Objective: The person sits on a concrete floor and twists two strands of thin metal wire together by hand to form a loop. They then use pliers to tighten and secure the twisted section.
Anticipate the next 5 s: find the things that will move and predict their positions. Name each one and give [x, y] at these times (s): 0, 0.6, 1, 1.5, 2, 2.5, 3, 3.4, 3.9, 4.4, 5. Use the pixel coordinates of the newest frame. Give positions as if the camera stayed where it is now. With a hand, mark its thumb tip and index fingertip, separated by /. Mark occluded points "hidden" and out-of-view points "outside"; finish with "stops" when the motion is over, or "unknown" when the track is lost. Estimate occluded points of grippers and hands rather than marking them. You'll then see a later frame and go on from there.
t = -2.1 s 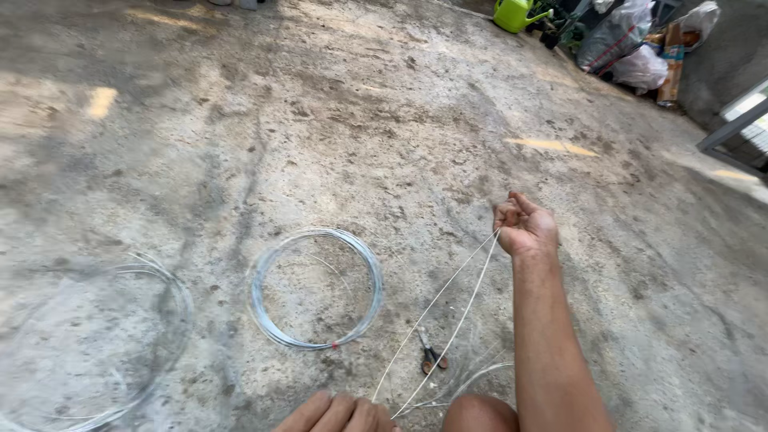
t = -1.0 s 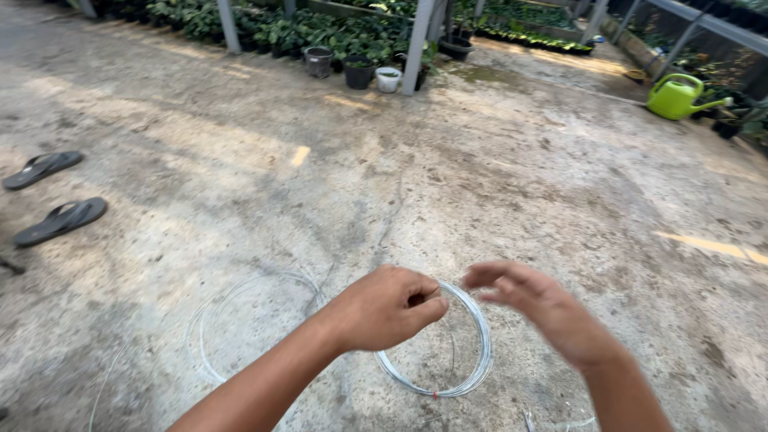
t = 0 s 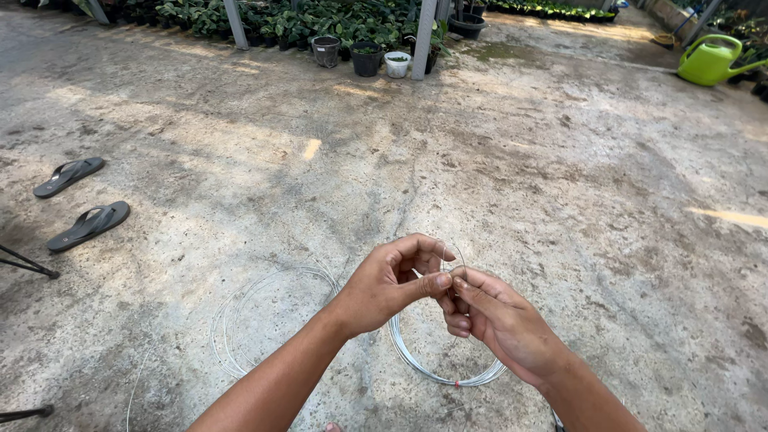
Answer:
thin wire bent into a small loop: [460, 269] [489, 307] [483, 302] [497, 300] [518, 280] [522, 277] [493, 273] [486, 284] [485, 285] [468, 303] [464, 308]
left hand: [449, 279]/[453, 262] [482, 343]/[459, 330] [468, 349]/[456, 355] [453, 345]/[443, 350] [436, 331]/[430, 333] [432, 329]/[427, 330] [478, 316]/[484, 309] [482, 308]/[481, 320] [482, 319]/[482, 311] [468, 303]/[468, 294] [462, 307]/[464, 307]
right hand: [461, 278]/[445, 294] [496, 255]/[486, 265] [499, 266]/[486, 283] [513, 273]/[501, 288] [524, 279]/[514, 286] [532, 280]/[517, 280] [495, 289]/[483, 289] [493, 293]/[478, 299] [489, 298]/[479, 302] [466, 315]/[452, 315] [467, 317]/[461, 334]

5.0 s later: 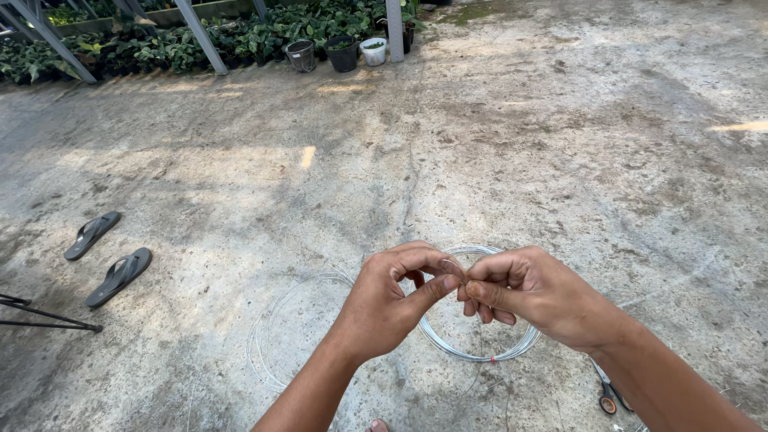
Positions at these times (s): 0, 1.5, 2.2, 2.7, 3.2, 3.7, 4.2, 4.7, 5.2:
thin wire bent into a small loop: [463, 283] [470, 275] [458, 279] [467, 315] [466, 289] [455, 276] [464, 282] [457, 286] [463, 288]
left hand: [459, 283]/[462, 282] [461, 274]/[461, 261] [450, 253]/[443, 283] [458, 316]/[462, 298] [462, 283]/[453, 295] [449, 266]/[444, 290] [438, 285]/[457, 270] [424, 291]/[447, 278] [430, 287]/[452, 278]
right hand: [468, 292]/[466, 310] [481, 285]/[479, 300] [472, 296]/[459, 288] [487, 317]/[475, 327] [474, 308]/[465, 294] [474, 290]/[466, 275] [477, 296]/[467, 289] [469, 299]/[463, 291] [477, 305]/[469, 297]

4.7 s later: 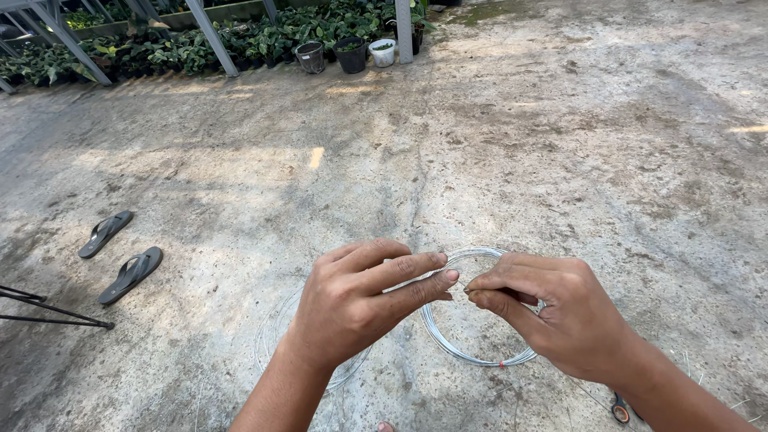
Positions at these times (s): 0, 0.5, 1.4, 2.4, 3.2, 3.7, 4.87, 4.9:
left hand: [430, 293]/[453, 280] [437, 289]/[458, 280] [470, 285]/[458, 282] [442, 275]/[466, 259] [463, 296]/[449, 293] [449, 281]/[442, 306] [456, 270]/[452, 284] [457, 270]/[453, 283]
right hand: [476, 301]/[469, 293] [484, 307]/[476, 300] [480, 295]/[482, 282] [487, 292]/[479, 282] [478, 304]/[470, 294] [478, 313]/[465, 293] [484, 298]/[478, 281] [483, 298]/[478, 281]

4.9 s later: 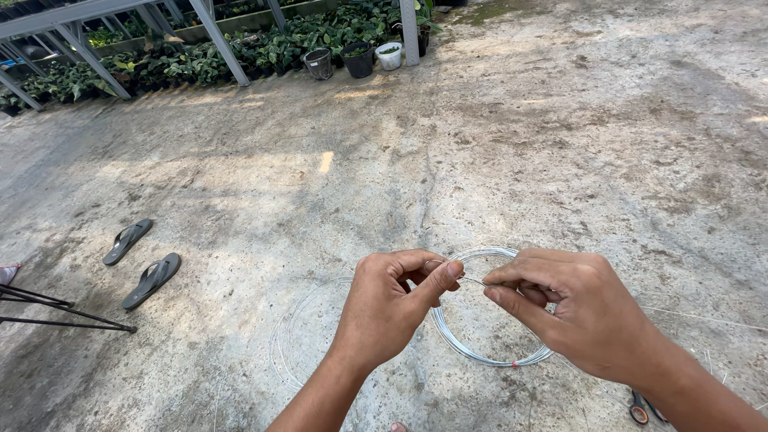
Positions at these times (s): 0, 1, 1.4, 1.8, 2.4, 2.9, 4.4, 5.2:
thin wire bent into a small loop: [473, 280] [471, 277] [379, 227] [404, 237] [426, 247] [440, 255] [435, 249] [424, 269]
left hand: [459, 269]/[457, 282] [433, 246]/[445, 255] [327, 202]/[340, 199] [384, 225]/[390, 225] [418, 232]/[421, 236] [380, 216]/[389, 221] [435, 232]/[433, 235] [400, 219]/[405, 233]
right hand: [486, 296]/[482, 280] [492, 274]/[485, 262] [583, 317]/[532, 278] [491, 289]/[479, 266] [434, 263]/[425, 265] [484, 289]/[472, 292] [435, 260]/[439, 252] [436, 302]/[431, 303]

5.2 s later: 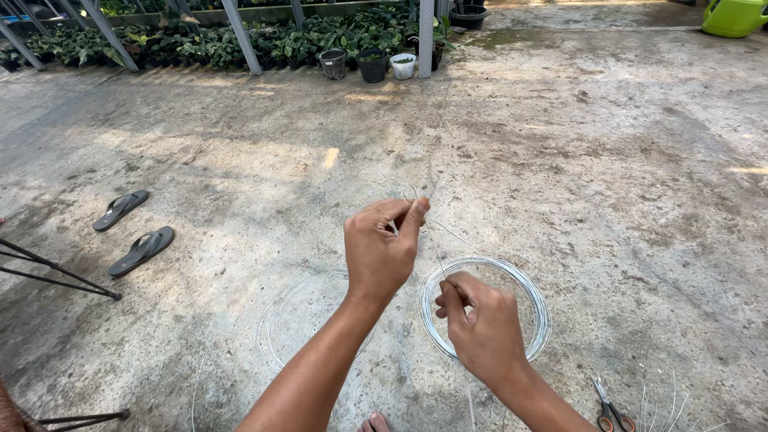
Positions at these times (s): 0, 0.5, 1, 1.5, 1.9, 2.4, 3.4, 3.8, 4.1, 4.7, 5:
thin wire bent into a small loop: [437, 254] [414, 273] [432, 276] [486, 261] [502, 261] [450, 220] [487, 231] [478, 242] [481, 255] [479, 256] [493, 261]
left hand: [423, 203]/[424, 218] [369, 175]/[373, 182] [401, 178]/[407, 188] [493, 226]/[499, 233] [506, 220]/[508, 231] [455, 164]/[459, 173] [492, 226]/[497, 231] [482, 233]/[488, 225] [487, 244]/[492, 236] [493, 234]/[488, 236] [465, 212]/[467, 219]
right hand: [444, 288]/[438, 288] [466, 373]/[459, 369] outside [508, 256]/[496, 261] [543, 305]/[536, 312] [594, 394]/[601, 409] [479, 247]/[468, 247] [476, 254]/[471, 258] [481, 261]/[474, 263] [477, 269]/[471, 272] [494, 273]/[490, 275]

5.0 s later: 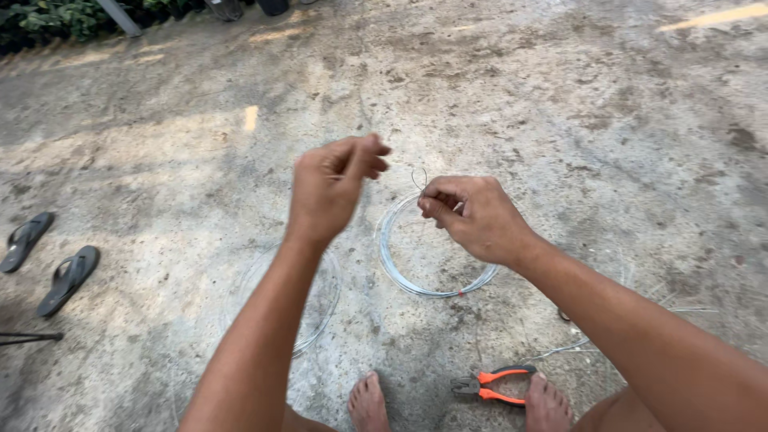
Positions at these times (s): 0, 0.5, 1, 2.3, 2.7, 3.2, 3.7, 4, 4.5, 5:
thin wire bent into a small loop: [422, 194] [599, 123] hidden hidden hidden [589, 180] [537, 205] [531, 209] [562, 206] [528, 176]
loose coil of thin wire strands: [300, 300] [300, 300] [300, 300] [310, 210] [307, 205] stops
single thin wire strand: hidden hidden hidden [314, 152] [330, 197] [345, 240] [356, 271] [359, 269] [320, 223] [227, 216]
left hand: [375, 149]/[383, 156] [318, 229]/[313, 228] [420, 218]/[426, 202] [294, 56]/[297, 68] [332, 126]/[336, 127] [387, 246]/[362, 262] [372, 283]/[362, 290] [374, 283]/[367, 290] [330, 238]/[317, 242] [236, 223]/[258, 226]
right hand: [425, 207]/[423, 210] [617, 124]/[608, 129] [732, 182]/[723, 185] [581, 325]/[589, 321] [538, 364]/[553, 355] [537, 328]/[541, 332] [540, 219]/[542, 212] [535, 221]/[539, 217] [562, 208]/[566, 208] [537, 187]/[535, 190]

